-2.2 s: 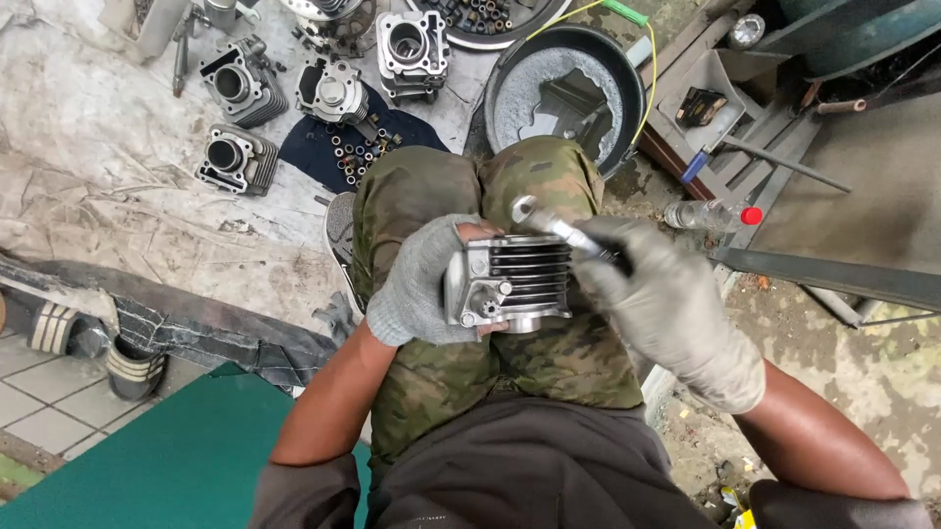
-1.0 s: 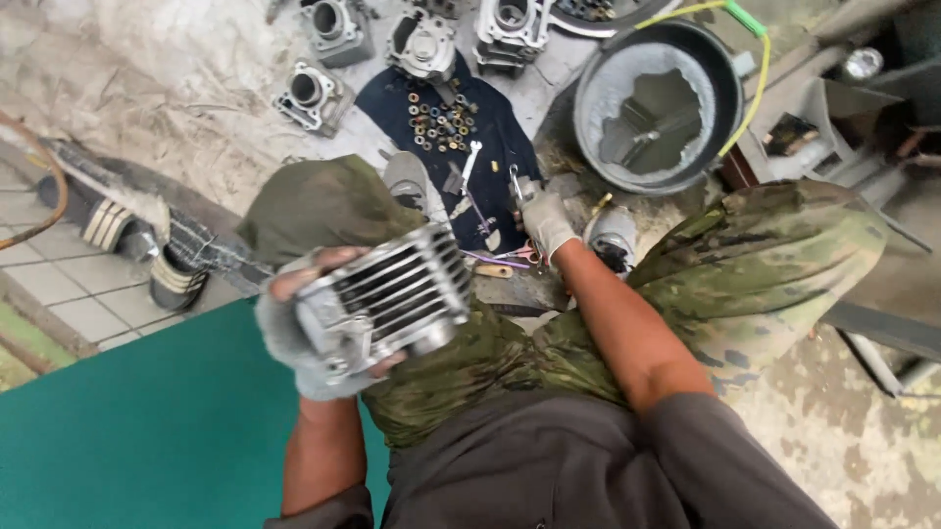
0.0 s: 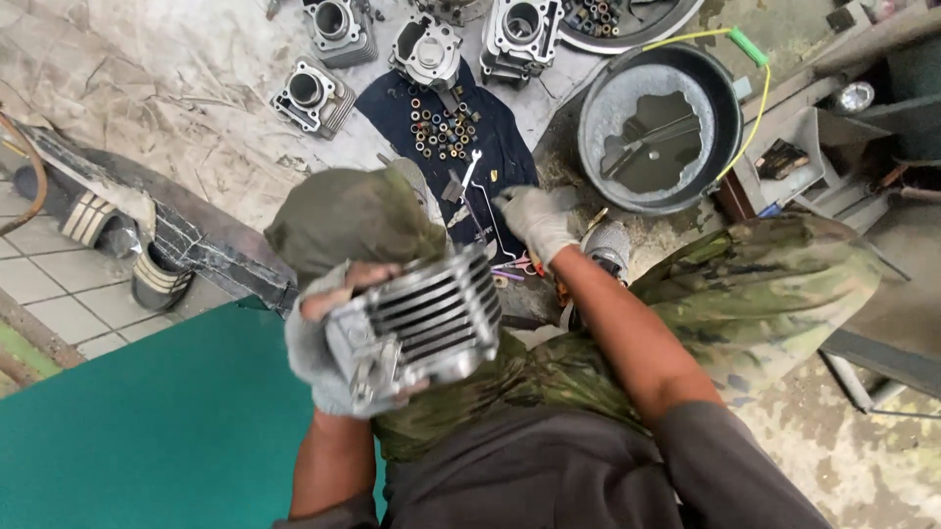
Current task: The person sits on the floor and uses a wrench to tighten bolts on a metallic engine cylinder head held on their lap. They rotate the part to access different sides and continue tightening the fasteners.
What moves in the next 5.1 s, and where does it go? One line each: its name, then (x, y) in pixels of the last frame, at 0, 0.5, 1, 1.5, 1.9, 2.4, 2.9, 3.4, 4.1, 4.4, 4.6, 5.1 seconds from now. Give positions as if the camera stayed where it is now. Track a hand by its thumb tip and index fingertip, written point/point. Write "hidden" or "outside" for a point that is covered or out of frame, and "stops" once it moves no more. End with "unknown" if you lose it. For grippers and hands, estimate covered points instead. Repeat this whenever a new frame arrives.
finned metal engine cylinder: (415, 328) (431, 324) (477, 345) (589, 285) (626, 299) (636, 291) (639, 303) (644, 307) (647, 295) (637, 293) (627, 285) (648, 286)
slim silver ring wrench: hidden (499, 212) (491, 156) (759, 105) (711, 304) (687, 306) (662, 302) (658, 305) (672, 272) (667, 244) (706, 304) (674, 304)
left hand: (413, 392)/(356, 298) (349, 342)/(365, 322) (412, 323)/(451, 297) (573, 337)/(570, 207) (609, 343)/(618, 234) (608, 333)/(620, 215) (611, 331)/(651, 278) (610, 338)/(640, 312) (617, 330)/(637, 287) (603, 322)/(625, 276) (603, 323)/(621, 249) (619, 320)/(643, 249)
right hand: (493, 207)/(496, 209) (499, 211)/(499, 213) (491, 156)/(490, 156) (748, 124)/(749, 95) (723, 321)/(718, 301) (711, 309)/(704, 294) (707, 325)/(704, 311) (700, 319)/(708, 312) (753, 265)/(677, 240) (704, 224)/(689, 228) (746, 321)/(739, 288) (702, 321)/(708, 315)

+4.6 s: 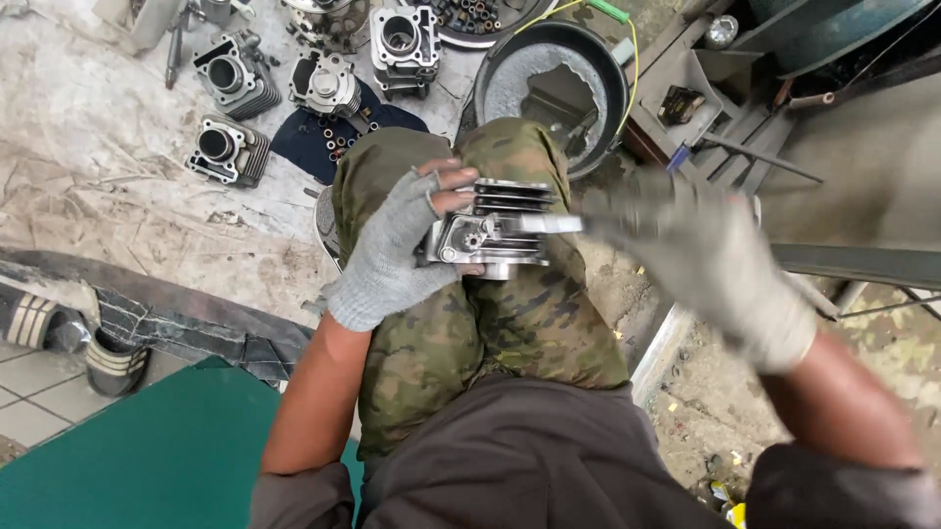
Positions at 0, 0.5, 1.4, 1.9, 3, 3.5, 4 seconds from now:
slim silver ring wrench: (559, 223) (548, 236) (533, 251) (532, 260) (560, 210) (544, 250) (529, 238)
left hand: (483, 269)/(469, 192) (493, 261)/(488, 188) (491, 265)/(496, 219) (485, 270)/(495, 229) (489, 270)/(447, 153) (477, 275)/(451, 166) (479, 265)/(451, 158)
right hand: (596, 229)/(581, 200) (576, 245)/(579, 238) (562, 273)/(561, 261) (569, 279)/(557, 263) (606, 226)/(573, 195) (591, 271)/(578, 248) (580, 255)/(554, 236)

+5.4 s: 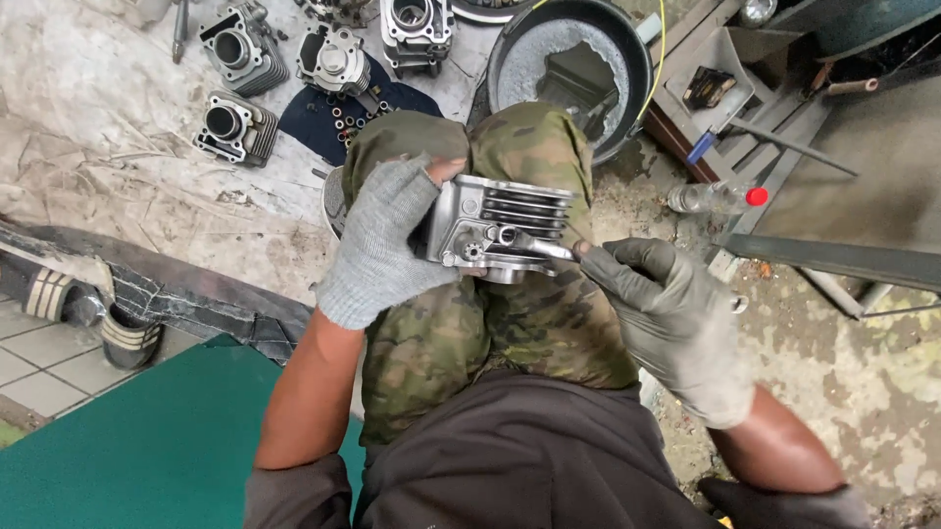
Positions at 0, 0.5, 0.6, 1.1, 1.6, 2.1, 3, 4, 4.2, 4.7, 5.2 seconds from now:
slim silver ring wrench: (553, 250) (541, 253) (540, 248) (541, 222) (631, 185) (576, 245) (556, 258) (545, 239) (524, 202) (556, 255) (543, 242)
right hand: (590, 289)/(581, 257) (588, 288)/(571, 255) (590, 280)/(568, 246) (589, 179)/(544, 194) (651, 233)/(632, 203) (627, 270)/(601, 239) (596, 280)/(584, 288) (610, 243)/(609, 245) (555, 177)/(604, 178) (587, 274)/(580, 256) (572, 254)/(581, 258)

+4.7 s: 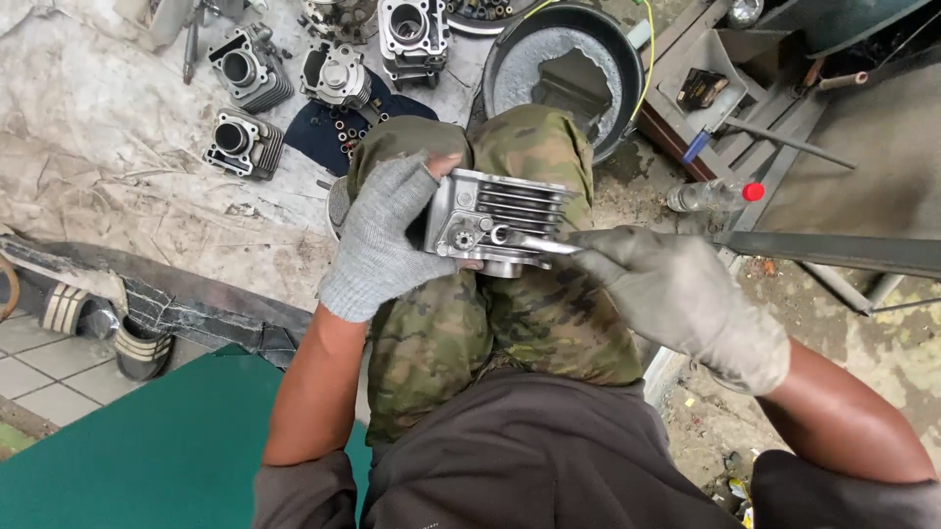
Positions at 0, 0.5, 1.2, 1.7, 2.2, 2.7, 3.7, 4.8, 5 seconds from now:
slim silver ring wrench: (551, 245) (537, 232) (540, 233) (506, 199) (540, 244) (540, 246) (554, 219) (536, 225) (518, 214)
left hand: (476, 253)/(452, 155) (482, 269)/(459, 162) (483, 266)/(456, 164) (475, 255)/(450, 157) (482, 259)/(454, 156) (485, 261)/(450, 157) (479, 262)/(451, 158) (477, 270)/(456, 165) (477, 272)/(462, 169)
right hand: (582, 261)/(574, 245) (566, 243)/(576, 247) (566, 241)/(571, 236) (558, 131)/(536, 131) (572, 264)/(564, 251) (565, 260)/(562, 247) (585, 236)/(589, 216) (582, 227)/(589, 226) (559, 162)/(610, 161)

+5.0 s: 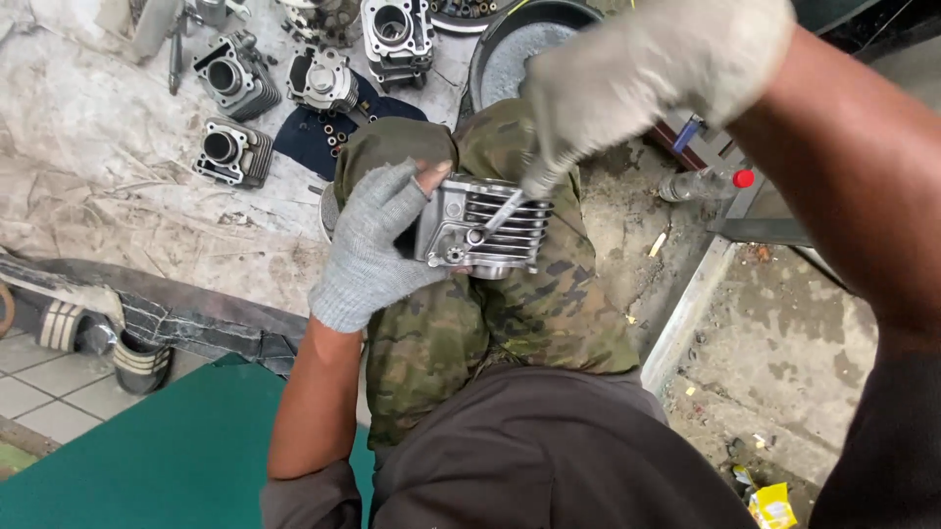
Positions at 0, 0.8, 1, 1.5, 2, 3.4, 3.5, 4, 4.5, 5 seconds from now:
slim silver ring wrench: (506, 210) (528, 250) (526, 253) (528, 236) (504, 207) (530, 227) (521, 226) (522, 216) (537, 240) (531, 238)
left hand: (469, 270)/(448, 168) (478, 255)/(441, 155) (469, 250)/(437, 156) (477, 254)/(439, 158) (465, 268)/(438, 166) (471, 272)/(442, 164) (473, 272)/(444, 165) stops
right hand: (545, 157)/(596, 154) (552, 258)/(552, 246) (553, 262)/(551, 239) (565, 245)/(557, 234) (551, 165)/(550, 169) (573, 225)/(567, 226) (596, 209)/(591, 227) (550, 229)/(576, 199) (566, 256)/(563, 237) (565, 248)/(565, 239)

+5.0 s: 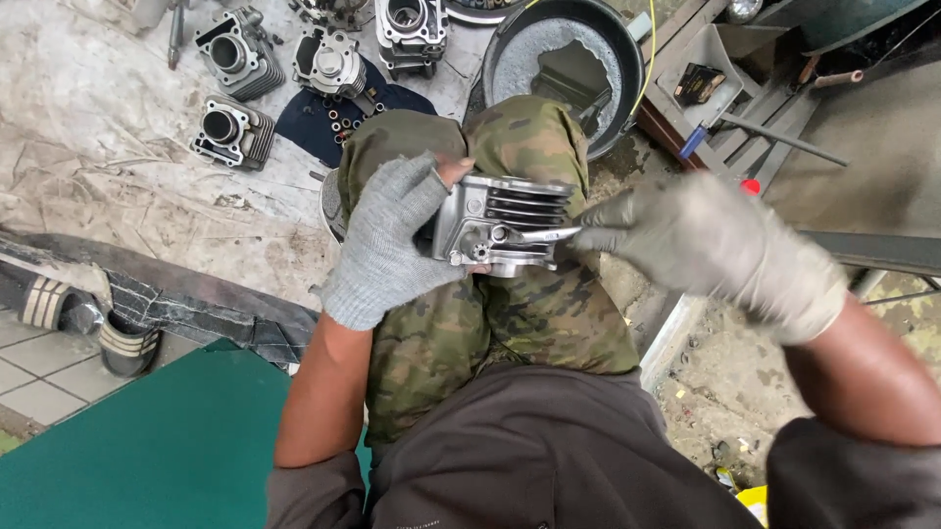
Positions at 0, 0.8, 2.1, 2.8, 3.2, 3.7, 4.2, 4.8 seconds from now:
slim silver ring wrench: (548, 235) (557, 206) (537, 242) (536, 236) (534, 243) (530, 240) (538, 235) (524, 192)
left hand: (493, 267)/(465, 162) (486, 264)/(457, 155) (490, 257)/(462, 154) (490, 255)/(465, 154) (491, 253)/(459, 155) (475, 239)/(495, 212) (477, 256)/(499, 216) (481, 252)/(454, 154)
right hand: (583, 247)/(582, 238) (598, 223)/(578, 209) (617, 246)/(572, 231) (630, 260)/(570, 233) (619, 292)/(565, 247) (595, 278)/(561, 239) (587, 258)/(568, 229) (597, 145)/(542, 170)

